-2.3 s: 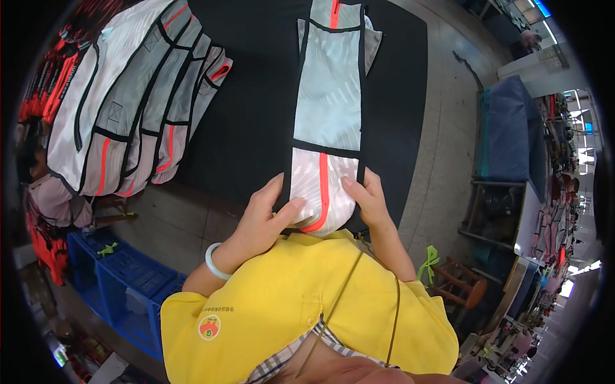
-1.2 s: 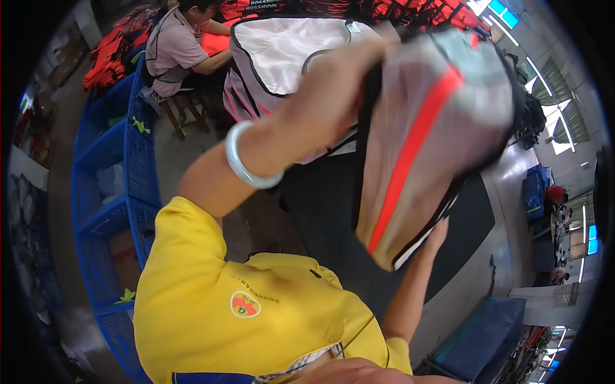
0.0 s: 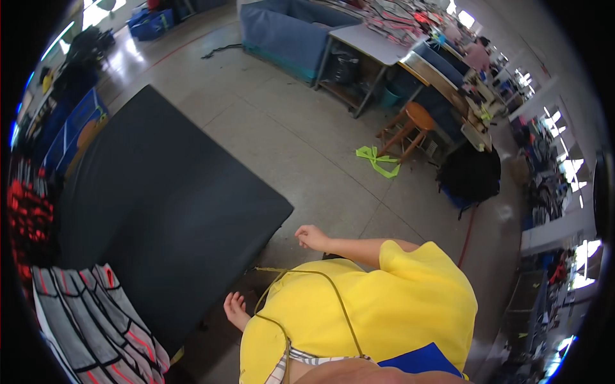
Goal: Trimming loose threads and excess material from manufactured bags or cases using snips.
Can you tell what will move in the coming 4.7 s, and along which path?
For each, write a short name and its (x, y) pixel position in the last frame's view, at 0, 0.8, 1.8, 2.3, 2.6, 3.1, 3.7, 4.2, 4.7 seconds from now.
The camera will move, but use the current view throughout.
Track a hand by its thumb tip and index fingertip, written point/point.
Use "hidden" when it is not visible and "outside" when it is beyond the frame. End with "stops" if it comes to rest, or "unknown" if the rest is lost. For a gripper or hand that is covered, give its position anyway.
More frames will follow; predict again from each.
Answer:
grey and pink zippered bag: hidden hidden hidden (296, 39) (296, 39) (296, 39) (296, 39) (305, 20) outside
grey and pink zippered bag: hidden hidden (313, 34) (313, 34) (313, 34) (313, 34) (313, 34) (304, 13) outside
left hand: (227, 302)/(227, 298) (299, 207)/(296, 211) (281, 98)/(280, 101) (255, 60)/(255, 62) (267, 17)/(265, 19) (280, 21)/(278, 22) (280, 34)/(274, 37) (297, 14)/(296, 17) outside
right hand: (296, 238)/(294, 238) (373, 179)/(370, 181) (355, 97)/(356, 100) (310, 27)/(308, 29) (311, 21)/(309, 22) (322, 42)/(326, 43) (325, 33)/(330, 37) (316, 16)/(317, 15) outside

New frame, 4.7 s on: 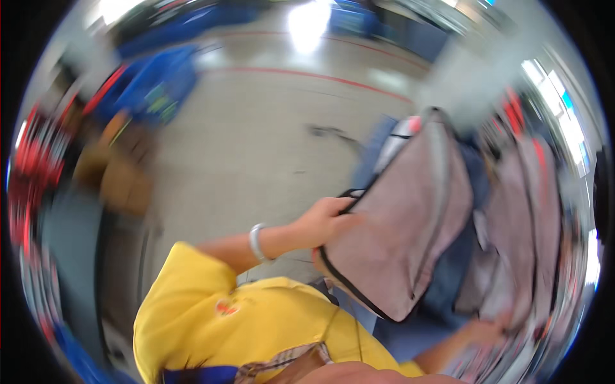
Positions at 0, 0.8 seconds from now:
grey and pink zippered bag: (399, 221) (44, 299)
grey and pink zippered bag: (514, 230) (38, 178)
left hand: (361, 218)/(364, 216) (33, 267)/(36, 268)

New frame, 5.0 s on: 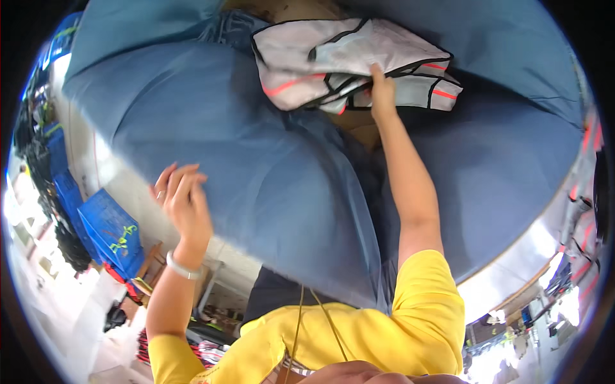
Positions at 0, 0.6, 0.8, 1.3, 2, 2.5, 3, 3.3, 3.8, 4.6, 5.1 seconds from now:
grey and pink zippered bag: (346, 58) hidden hidden outside (231, 379) (226, 373) outside outside outside stops
grey and pink zippered bag: (418, 91) outside outside outside (241, 369) (220, 367) stops
left hand: (196, 182)/(201, 182) (272, 370)/(272, 365) (277, 358)/(278, 354) (283, 374)/(282, 372) (321, 368)/(320, 366) (324, 370)/(325, 368) outside outside outside outside outside

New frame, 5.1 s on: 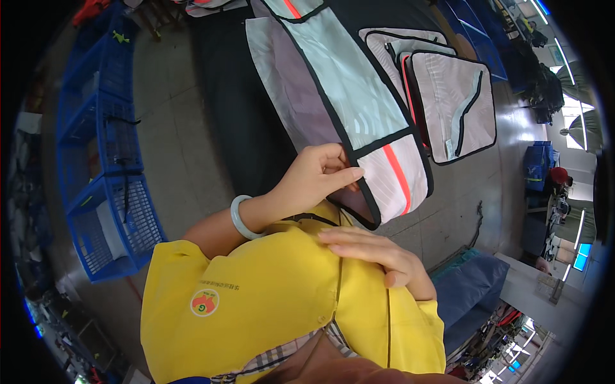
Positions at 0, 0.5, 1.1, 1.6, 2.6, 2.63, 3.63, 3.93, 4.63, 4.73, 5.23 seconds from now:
grey and pink zippered bag: (341, 101) (340, 82) (340, 79) (331, 96) (340, 110) (340, 110) (340, 108) (339, 110) (345, 113) (344, 113) (341, 128)
black thread snips on a cord: hidden hidden (429, 175) (376, 165) (381, 183) (387, 183) (433, 163) (388, 179) (394, 179) (397, 180) (414, 155)
left hand: (360, 171)/(357, 173) (352, 145)/(353, 155) (351, 143)/(355, 157) (345, 160)/(350, 172) (355, 184)/(354, 194) (351, 180)/(350, 190) (351, 164)/(351, 181) (348, 164)/(352, 183) (353, 166)/(356, 185) (352, 166)/(356, 185) (363, 196)/(355, 211)
right hand: (394, 288)/(335, 248) (349, 216)/(351, 216) (418, 171)/(432, 162) (373, 175)/(387, 164) (365, 189)/(375, 176) (368, 189)/(376, 177) (397, 163)/(401, 155) (377, 188)/(396, 175) (382, 184)/(401, 176) (384, 185)/(404, 177) (403, 158)/(415, 155)

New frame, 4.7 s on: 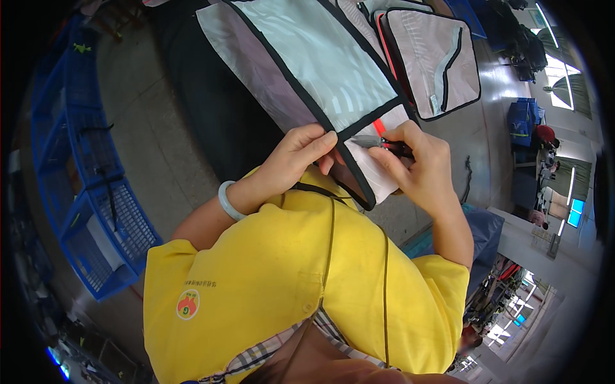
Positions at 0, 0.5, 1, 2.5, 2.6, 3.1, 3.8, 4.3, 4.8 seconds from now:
grey and pink zippered bag: (314, 77) (316, 94) (314, 86) (293, 105) (286, 104) (286, 106) (285, 111) (319, 121) (319, 124)
black thread snips on a cord: (384, 145) (400, 115) (353, 155) (310, 21) (308, 19) (321, 26) (354, 36) (374, 57) (343, 61)
left hand: (331, 135)/(338, 155) (348, 167)/(341, 184) (306, 132)/(310, 147) (230, 65)/(214, 40) (222, 73)/(207, 48) (215, 84)/(190, 62) (211, 95)/(199, 81) (311, 60)/(305, 48) (303, 57)/(298, 53)
right hand: (370, 151)/(392, 141) (389, 119)/(402, 115) (347, 163)/(366, 149) (291, 36)/(296, 37) (294, 35)/(297, 41) (305, 44)/(307, 48) (357, 54)/(349, 51) (370, 65)/(378, 54) (349, 71)/(354, 58)

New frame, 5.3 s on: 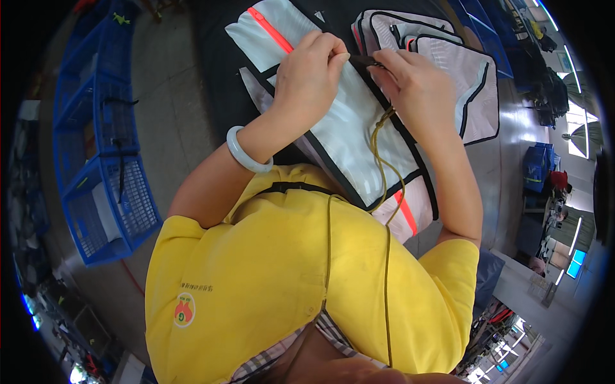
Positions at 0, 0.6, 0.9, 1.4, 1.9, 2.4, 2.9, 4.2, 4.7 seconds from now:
grey and pink zippered bag: (344, 123) (344, 114) (341, 118) (338, 116) (352, 121) (347, 128) (348, 128) (316, 134) (305, 127)
black thread snips on a cord: (370, 62) (375, 63) (369, 62) (407, 82) (398, 85) (398, 91) (394, 89) (385, 136) (381, 134)
left hand: (342, 55)/(336, 52) (299, 52)/(303, 60) (330, 76)/(325, 67) (338, 72)/(331, 68) (369, 86)/(365, 78) (363, 85)/(357, 80) (363, 84)/(355, 80) (323, 109)/(327, 127) (315, 120)/(321, 134)
right hand: (376, 71)/(386, 64) (380, 71)/(389, 63) (375, 70)/(383, 63) (406, 86)/(413, 76) (407, 95)/(410, 80) (403, 101)/(408, 86) (402, 99)/(410, 92) (362, 143)/(359, 123) (363, 133)/(367, 126)

